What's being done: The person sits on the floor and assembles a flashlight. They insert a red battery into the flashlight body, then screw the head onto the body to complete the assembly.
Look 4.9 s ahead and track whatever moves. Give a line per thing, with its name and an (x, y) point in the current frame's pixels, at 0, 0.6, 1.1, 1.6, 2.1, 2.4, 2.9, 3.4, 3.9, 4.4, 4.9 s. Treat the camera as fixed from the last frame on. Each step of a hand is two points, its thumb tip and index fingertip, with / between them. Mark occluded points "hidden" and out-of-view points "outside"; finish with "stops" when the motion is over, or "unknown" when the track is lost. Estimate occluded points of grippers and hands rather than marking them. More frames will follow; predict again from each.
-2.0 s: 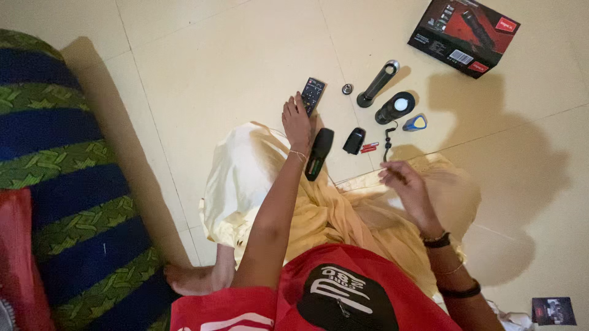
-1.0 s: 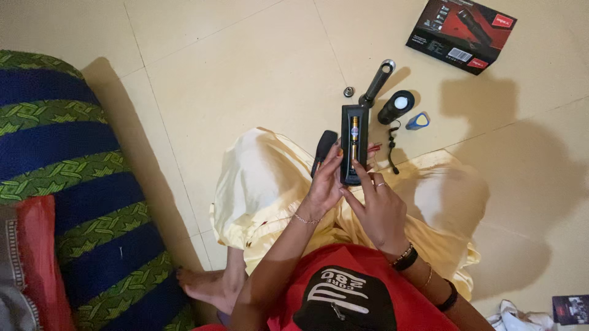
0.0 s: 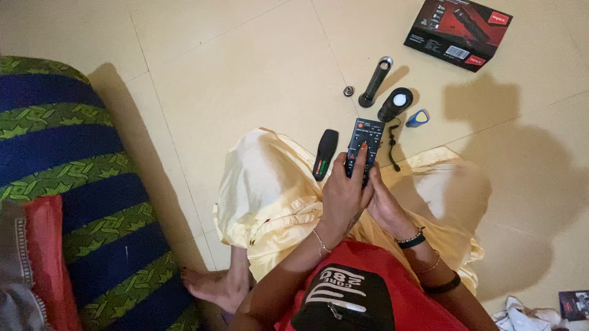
black TV remote control: (363, 154) (329, 139) (316, 104) (309, 102) (308, 99) (308, 105) (314, 106) stops
long black flashlight: (376, 81) (376, 81) (376, 81) (376, 81) (383, 74) (381, 83) (389, 119) (393, 169) (394, 183) stops
left hand: (373, 177)/(364, 146) (322, 142)/(338, 135) (324, 117)/(306, 98) (317, 119)/(300, 99) (316, 118)/(297, 98) (316, 124)/(297, 104) (303, 112)/(314, 107) (310, 116)/(316, 112) (323, 125)/(309, 114) (319, 124)/(304, 106) (319, 124)/(304, 106)
right hand: (377, 171)/(361, 158) (364, 165)/(358, 155) (395, 178)/(396, 163) (394, 107)/(405, 94) (375, 78)/(394, 70) (374, 85)/(389, 81) (383, 126)/(391, 113) (389, 175)/(401, 163) (389, 189)/(399, 178) (384, 194)/(394, 180) (388, 191)/(398, 178)

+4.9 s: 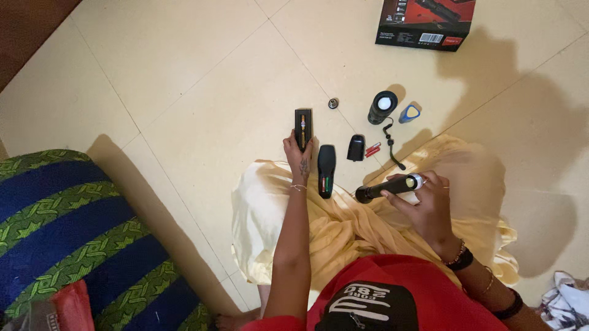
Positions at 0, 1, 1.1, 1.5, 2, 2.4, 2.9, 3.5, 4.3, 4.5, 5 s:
black TV remote control: (303, 131) (305, 131) (306, 131) (306, 133) (305, 135) (305, 134) (310, 143) stops
long black flashlight: (388, 188) (390, 176) (390, 172) (393, 173) (427, 199) (450, 210) (449, 201) (429, 218) (451, 221) (465, 223) (466, 227)
left hand: (311, 141)/(293, 129) (312, 142)/(293, 130) (314, 141)/(295, 132) (312, 143)/(295, 134) (311, 143)/(294, 134) (311, 140)/(293, 132) (437, 215)/(444, 192) (434, 217)/(433, 230) (453, 229)/(455, 231) (459, 232)/(464, 229) (446, 235)/(455, 211)
right hand: (385, 195)/(391, 181) (386, 185)/(396, 170) (382, 181)/(396, 161) (382, 185)/(395, 164) (428, 204)/(432, 190) (454, 212)/(460, 197) (453, 203)/(457, 192) (472, 165)/(462, 159) (522, 164)/(506, 156) (547, 179)/(528, 162) (522, 259)/(537, 224)

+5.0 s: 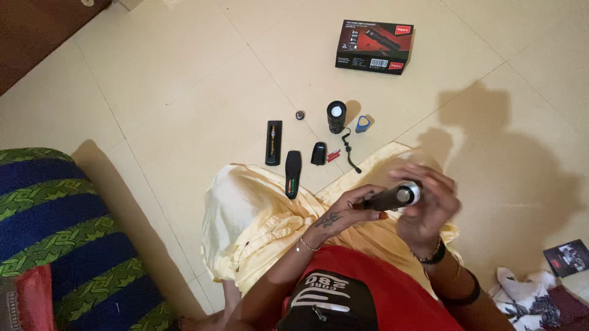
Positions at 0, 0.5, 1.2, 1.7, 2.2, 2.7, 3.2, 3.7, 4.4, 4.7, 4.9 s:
long black flashlight: (387, 199) (369, 202) (379, 206) (389, 227) (375, 215) (368, 208) (381, 217) (413, 220) (393, 204) (390, 207) (388, 210)
large red and black battery: hidden hidden hidden hidden hidden hidden (326, 186) (300, 165) (311, 171) (312, 171) (315, 177)
left hand: (381, 215)/(390, 195) (363, 216)/(371, 195) (376, 222)/(381, 201) (365, 186)/(368, 159) (331, 180)/(340, 177) (322, 182)/(332, 178) (311, 176)/(316, 170) (288, 161)/(296, 156) (288, 157)/(294, 144) (317, 178)/(308, 161) (324, 188)/(315, 170)
right hand: (412, 208)/(424, 180) (470, 225)/(434, 232) (378, 219)/(386, 200) (378, 203)/(378, 204) (340, 186)/(348, 205) (335, 186)/(335, 195) (350, 199)/(341, 189) (414, 180)/(406, 179) (405, 186)/(406, 172) (396, 196)/(406, 172) (391, 202)/(401, 177)

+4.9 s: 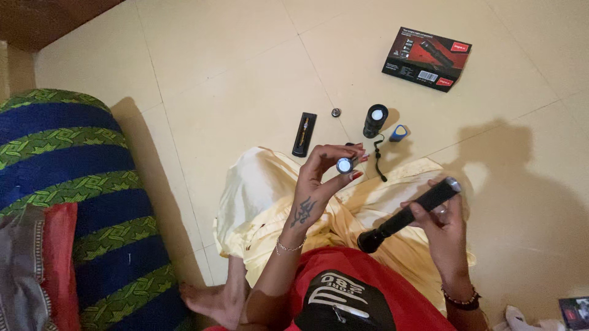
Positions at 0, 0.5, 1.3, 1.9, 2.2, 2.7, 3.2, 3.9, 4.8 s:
long black flashlight: (410, 214) (397, 227) (401, 230) (398, 229) (397, 229) (400, 231) (400, 229) (374, 221) (373, 218)
large red and black battery: (349, 164) (321, 169) (334, 176) (330, 176) (333, 168) (336, 152) (344, 167) (324, 169) (319, 174)
left hand: (355, 177)/(350, 157) (293, 150)/(310, 126) (324, 149)/(348, 135) (325, 162)/(322, 147) (327, 157)/(326, 136) (341, 156)/(333, 122) (333, 157)/(331, 116) (307, 159)/(309, 123) (309, 161)/(309, 132)
right hand: (415, 207)/(430, 184) (398, 223)/(403, 199) (403, 225)/(408, 199) (401, 225)/(406, 202) (400, 224)/(405, 202) (403, 227)/(408, 204) (403, 225)/(408, 200) (376, 219)/(376, 199) (368, 208)/(367, 203)

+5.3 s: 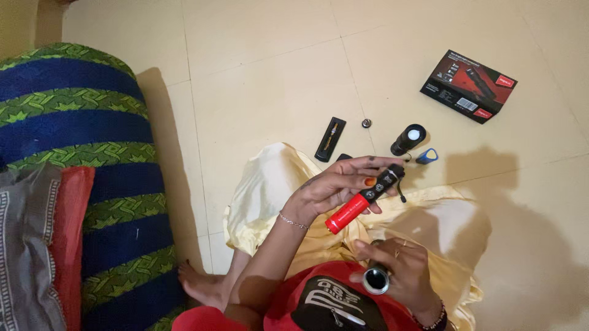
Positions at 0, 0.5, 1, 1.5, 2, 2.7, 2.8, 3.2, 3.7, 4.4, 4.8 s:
long black flashlight: (375, 274) (367, 274) (367, 271) (370, 271) (373, 268) (386, 262) (389, 258) (391, 259) (399, 246) (408, 234) (405, 235)
large red and black battery: (364, 199) (374, 208) (379, 213) (380, 212) (381, 209) (381, 187) (370, 181) (386, 204) (381, 184) (357, 179) (391, 197)
left hand: (370, 181)/(396, 161) (382, 195)/(412, 174) (389, 201)/(418, 182) (390, 201)/(418, 180) (388, 198)/(417, 177) (375, 163)/(398, 143) (366, 152)/(392, 141) (400, 219)/(391, 206) (382, 180)/(395, 167) (333, 148)/(349, 142) (363, 175)/(367, 161)
right hand: (351, 276)/(359, 242) (346, 277)/(353, 241) (344, 273)/(351, 237) (347, 274)/(355, 237) (351, 270)/(357, 236) (367, 257)/(379, 224) (373, 252)/(385, 220) (376, 254)/(383, 236) (378, 246)/(386, 225) (391, 235)/(407, 205) (389, 233)/(402, 222)

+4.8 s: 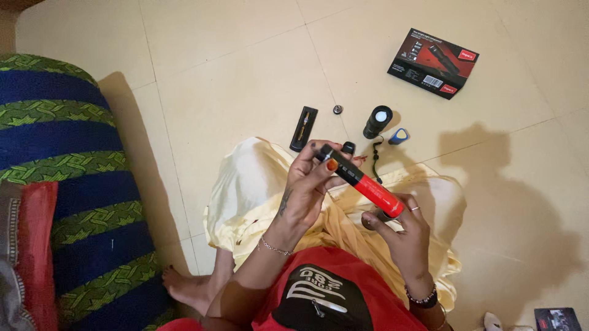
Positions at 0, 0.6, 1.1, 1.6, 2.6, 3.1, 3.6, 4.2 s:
long black flashlight: (381, 217) (382, 218) (384, 216) (411, 226) (401, 228) (400, 225) (382, 212) (364, 195)
large red and black battery: (361, 181) (363, 194) (361, 190) (358, 183) hidden hidden hidden hidden
left hand: (331, 162)/(335, 147) (357, 200)/(362, 176) (356, 192)/(362, 165) (346, 180)/(349, 155) (350, 184)/(349, 177) (349, 186)/(353, 186) (357, 203)/(350, 178) (370, 217)/(366, 204)
right hand: (366, 216)/(377, 204) (362, 217)/(375, 194) (360, 221)/(374, 195) (373, 224)/(377, 193) (362, 213)/(372, 196) (361, 211)/(369, 192) (353, 198)/(366, 186) (345, 195)/(365, 185)

